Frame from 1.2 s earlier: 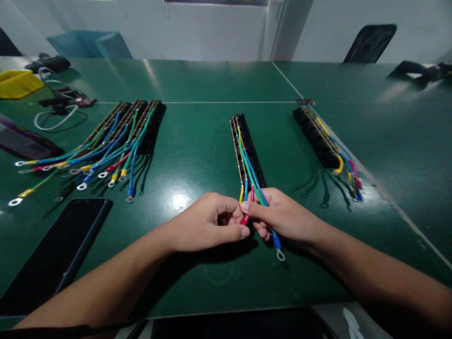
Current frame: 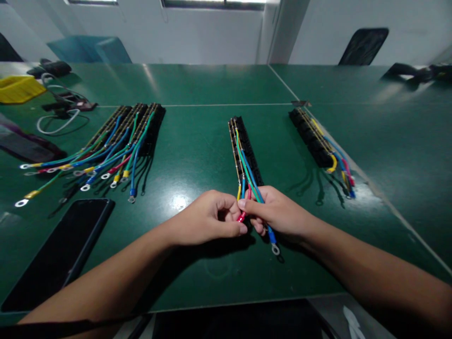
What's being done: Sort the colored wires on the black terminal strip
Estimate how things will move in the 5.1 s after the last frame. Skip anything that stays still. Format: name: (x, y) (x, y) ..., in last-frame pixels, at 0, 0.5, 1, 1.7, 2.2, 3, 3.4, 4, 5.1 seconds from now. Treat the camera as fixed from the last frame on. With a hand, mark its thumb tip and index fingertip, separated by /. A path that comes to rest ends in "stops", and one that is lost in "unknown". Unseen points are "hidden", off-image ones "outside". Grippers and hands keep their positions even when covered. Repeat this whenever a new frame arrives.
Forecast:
left hand: (249, 230)/(238, 230) (249, 232)/(236, 227) (250, 227)/(236, 225) (249, 224)/(241, 227) (249, 220)/(240, 227) (251, 222)/(255, 228) (251, 222)/(254, 229) (250, 222)/(254, 228) (250, 219)/(238, 223)

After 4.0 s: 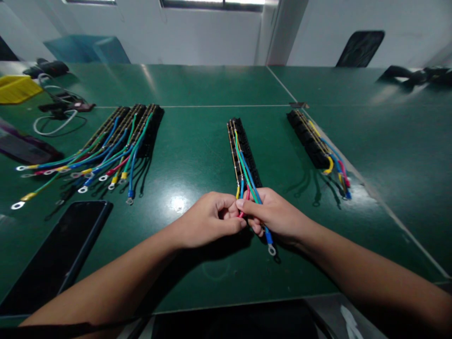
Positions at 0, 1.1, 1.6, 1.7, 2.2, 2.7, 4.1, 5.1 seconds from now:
left hand: (248, 223)/(251, 229) (247, 221)/(236, 225) (248, 222)/(240, 227) (249, 222)/(236, 226) (247, 218)/(231, 226) stops

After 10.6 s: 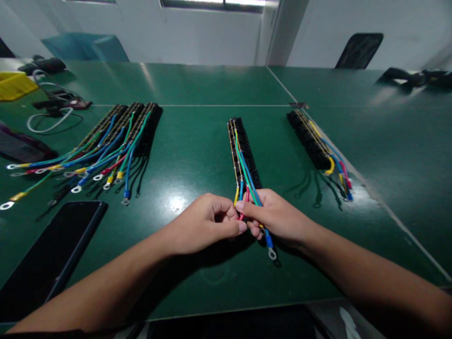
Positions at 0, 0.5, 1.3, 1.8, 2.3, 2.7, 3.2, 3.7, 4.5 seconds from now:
left hand: (248, 224)/(231, 231) (247, 226)/(236, 231) (251, 228)/(241, 235) (252, 227)/(244, 237) (251, 228)/(242, 238) (250, 230)/(248, 235) (249, 228)/(250, 234) (248, 229)/(250, 233) (247, 244)/(235, 232)

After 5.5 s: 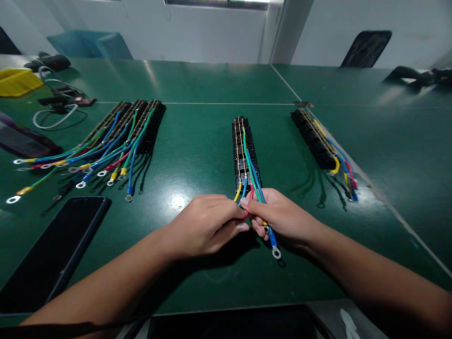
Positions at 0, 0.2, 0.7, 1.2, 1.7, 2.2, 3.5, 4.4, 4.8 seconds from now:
left hand: (245, 227)/(244, 223) (246, 226)/(243, 225) (247, 229)/(244, 229) (249, 227)/(244, 228) (248, 229)/(247, 228) (250, 229)/(244, 223) (253, 235)/(245, 220) (251, 230)/(233, 235) (248, 231)/(231, 235)

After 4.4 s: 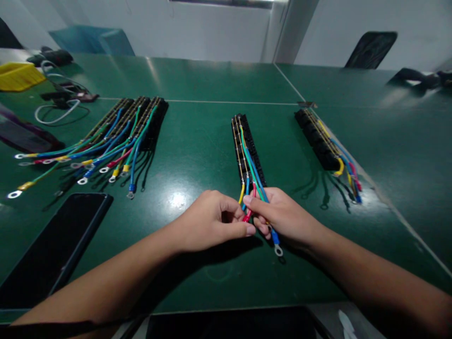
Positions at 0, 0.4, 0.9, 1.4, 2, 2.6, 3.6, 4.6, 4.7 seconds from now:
right hand: (240, 198)/(249, 212) (239, 204)/(249, 216) (244, 196)/(260, 219) (243, 202)/(256, 215) (243, 204)/(259, 218) (243, 204)/(252, 218) (243, 202)/(255, 218) (239, 200)/(246, 216) (239, 201)/(245, 218)

